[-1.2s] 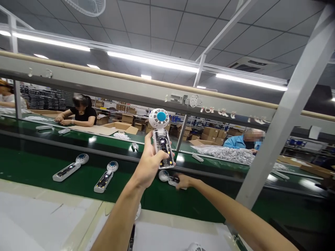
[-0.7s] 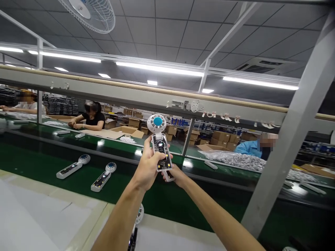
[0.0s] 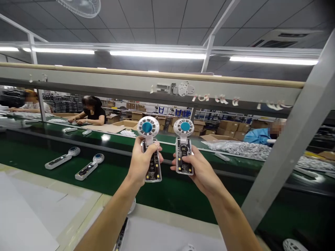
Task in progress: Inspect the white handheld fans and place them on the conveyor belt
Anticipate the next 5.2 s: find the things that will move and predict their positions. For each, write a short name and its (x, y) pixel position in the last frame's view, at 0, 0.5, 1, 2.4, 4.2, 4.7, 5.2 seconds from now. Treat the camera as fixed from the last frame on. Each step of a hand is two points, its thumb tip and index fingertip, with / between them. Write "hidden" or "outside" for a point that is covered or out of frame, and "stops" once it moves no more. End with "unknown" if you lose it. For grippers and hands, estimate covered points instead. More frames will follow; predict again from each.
white handheld fan with blue hub: (150, 149) (137, 153) (132, 155) (84, 162) stops
white handheld fan with blue hub: (184, 146) (201, 145) (211, 143) (236, 142) hidden (180, 177) (176, 185)
white handheld fan with blue hub: (125, 224) (125, 224) (125, 224) (129, 219) (137, 152) hidden hidden
right hand: (181, 155)/(181, 145) (202, 161)/(199, 140) (210, 162)/(207, 135) (238, 164)/(230, 130) unknown

